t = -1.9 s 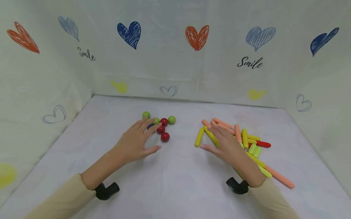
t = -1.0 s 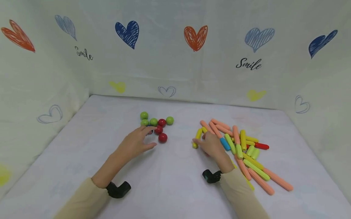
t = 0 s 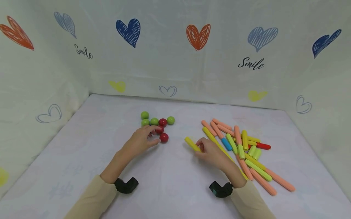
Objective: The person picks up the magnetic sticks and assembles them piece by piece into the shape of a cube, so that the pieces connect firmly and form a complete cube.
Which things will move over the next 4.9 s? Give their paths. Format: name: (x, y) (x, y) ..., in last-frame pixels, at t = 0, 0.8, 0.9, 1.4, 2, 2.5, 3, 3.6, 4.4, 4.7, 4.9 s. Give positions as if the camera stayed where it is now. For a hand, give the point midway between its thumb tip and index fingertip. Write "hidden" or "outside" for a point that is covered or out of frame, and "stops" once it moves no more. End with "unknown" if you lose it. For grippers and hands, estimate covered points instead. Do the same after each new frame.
yellow magnetic stick: (194, 145) (188, 160) (188, 160) (188, 159) (188, 158) (184, 160) (182, 162) stops
red magnetic ball: (164, 138) (164, 137) (164, 138) (162, 142) (163, 154) (165, 159) (164, 161) stops
left hand: (158, 137) (163, 139) (163, 140) (162, 144) (163, 157) (165, 162) (168, 165) stops
right hand: (195, 150) (190, 163) (189, 163) (190, 162) (189, 162) (185, 163) (183, 165) (182, 165) (180, 132) (175, 121) (173, 120)

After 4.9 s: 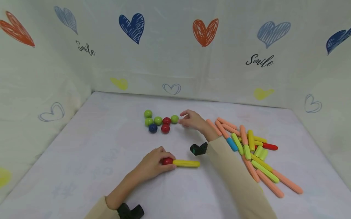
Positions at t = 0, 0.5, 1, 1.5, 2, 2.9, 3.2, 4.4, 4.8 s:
green magnetic ball: (174, 119) (175, 119) (175, 119) (178, 117) (186, 124) (207, 161) (206, 164) stops
right hand: (177, 119) (174, 120) (173, 120) (176, 118) (184, 125) (206, 163) (204, 166) (235, 151) (241, 168)

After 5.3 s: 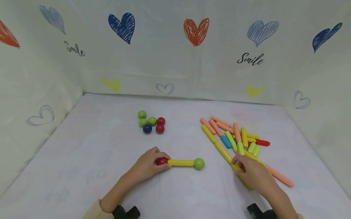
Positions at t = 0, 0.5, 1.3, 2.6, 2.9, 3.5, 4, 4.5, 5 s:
yellow magnetic stick: (242, 176) (241, 176) (212, 145) (198, 148) stops
left hand: (168, 166) (168, 166) (168, 166) (168, 170) (168, 169) (154, 133) (158, 130) (159, 131) (163, 131)
right hand: (232, 171) (232, 168) (212, 137) (195, 151) stops

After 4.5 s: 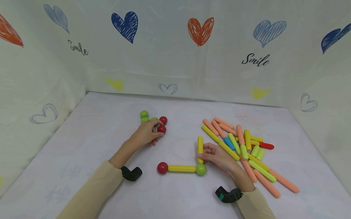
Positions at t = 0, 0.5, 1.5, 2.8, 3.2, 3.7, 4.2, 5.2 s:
red magnetic ball: (162, 130) (165, 130) (194, 131) (197, 137) stops
yellow magnetic stick: (248, 139) (248, 139) (248, 139) (248, 139) (248, 139) (248, 139) (252, 141) (258, 143)
left hand: (161, 132) (165, 132) (193, 132) (168, 149) (160, 166) (162, 171) stops
right hand: (197, 153) (197, 153) (196, 151) (196, 151) (197, 153) (199, 152) (232, 134) (261, 142)

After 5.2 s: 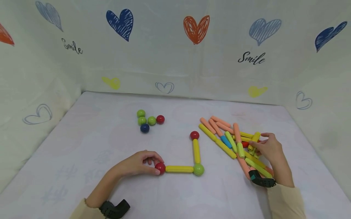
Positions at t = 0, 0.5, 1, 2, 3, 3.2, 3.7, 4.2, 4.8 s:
yellow magnetic stick: (254, 141) (253, 138) (229, 126) (178, 129) (178, 134) stops
left hand: (160, 170) (159, 170) (159, 170) (159, 169) (158, 168) (156, 164) (141, 130) (143, 129) (145, 129)
right hand: (257, 140) (254, 139) (229, 129) (180, 132) (179, 136) stops

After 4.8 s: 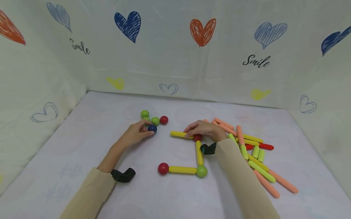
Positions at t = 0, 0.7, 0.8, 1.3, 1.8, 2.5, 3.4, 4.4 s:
dark blue magnetic ball: (152, 129) (164, 135) stops
peach magnetic stick: (240, 135) (240, 135) (240, 135) (240, 135) (240, 135) (240, 135) (243, 133) (249, 132)
left hand: (149, 130) (161, 136) stops
right hand: (183, 136) (183, 137) (183, 137) (183, 137) (188, 129) (237, 126) (243, 143) (250, 140)

